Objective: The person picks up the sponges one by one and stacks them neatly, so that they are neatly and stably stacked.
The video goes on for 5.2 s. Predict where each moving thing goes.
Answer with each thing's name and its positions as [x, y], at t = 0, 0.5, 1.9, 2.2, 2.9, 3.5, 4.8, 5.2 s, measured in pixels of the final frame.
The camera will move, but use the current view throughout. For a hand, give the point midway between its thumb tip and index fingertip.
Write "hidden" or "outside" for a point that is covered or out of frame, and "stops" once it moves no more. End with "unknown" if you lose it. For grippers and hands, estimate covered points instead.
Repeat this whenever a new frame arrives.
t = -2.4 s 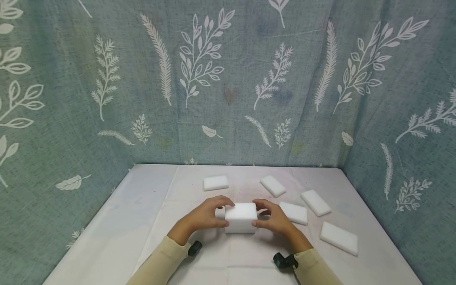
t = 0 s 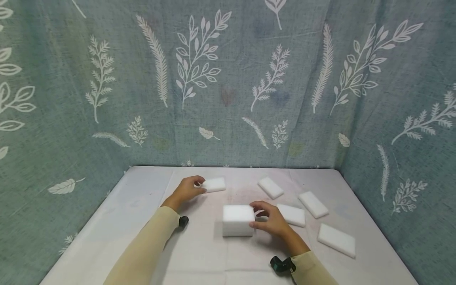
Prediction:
white rectangular sponge: [213, 184] [213, 184] [217, 186] [219, 187] [225, 192] [226, 195] [235, 206] [237, 208]
left hand: [198, 185] [198, 184] [203, 188] [204, 189] [209, 195] [210, 198] [219, 208] [220, 210]

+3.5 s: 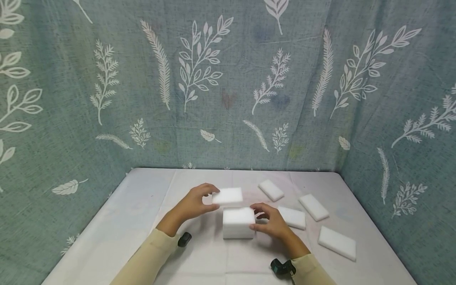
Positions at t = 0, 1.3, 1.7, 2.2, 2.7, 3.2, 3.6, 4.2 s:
white rectangular sponge: [227, 196] [236, 208] [238, 210] [239, 212] stops
left hand: [211, 199] [220, 210] [222, 211] [221, 214] stops
right hand: [241, 215] [241, 215] [241, 214] [242, 214] [242, 214] [242, 214] [249, 214] [271, 213]

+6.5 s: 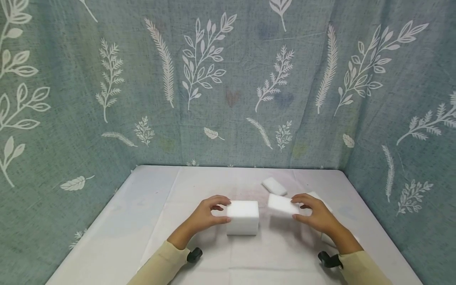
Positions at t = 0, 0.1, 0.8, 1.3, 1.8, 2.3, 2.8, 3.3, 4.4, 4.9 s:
white rectangular sponge: [284, 206] [282, 205] [266, 203] [254, 202] [246, 204] stops
right hand: [282, 208] [281, 207] [265, 205] [254, 205] [246, 206] [243, 205] [242, 205] [242, 205] [249, 205] [273, 211]

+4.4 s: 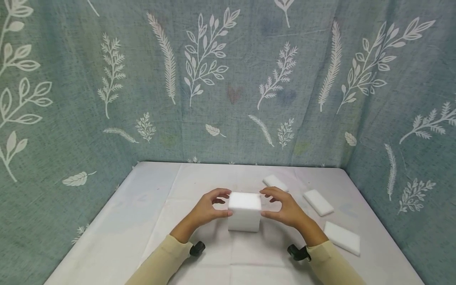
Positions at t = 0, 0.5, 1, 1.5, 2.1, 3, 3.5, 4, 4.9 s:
white rectangular sponge: [342, 237] [342, 237] [342, 237] [342, 237] [342, 237] [332, 230] [331, 229] [318, 216] [306, 206]
right hand: [251, 203] [275, 209] [295, 213] [305, 223] [305, 227] [315, 231] [317, 227] [302, 214] [284, 201]

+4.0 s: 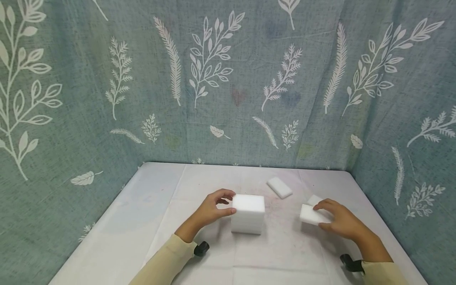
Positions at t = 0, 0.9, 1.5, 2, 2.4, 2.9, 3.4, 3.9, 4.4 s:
white rectangular sponge: [316, 216] [299, 203] [289, 197] [278, 193] [264, 197] [255, 198] [249, 198] stops
right hand: [306, 216] [288, 203] [278, 197] [267, 195] [255, 198] [246, 199] [241, 199] stops

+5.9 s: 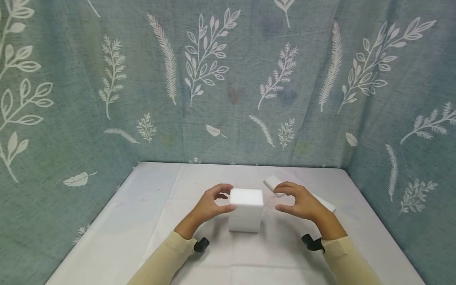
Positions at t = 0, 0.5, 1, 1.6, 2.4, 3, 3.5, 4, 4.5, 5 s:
white rectangular sponge: [325, 203] [325, 203] [325, 203] [318, 205] [319, 205] [317, 205] [316, 203] [314, 200] [306, 197] [304, 192]
right hand: [265, 199] [282, 200] [295, 204] [303, 202] [309, 204] [312, 208] [311, 205] [307, 201] [300, 197] [295, 193]

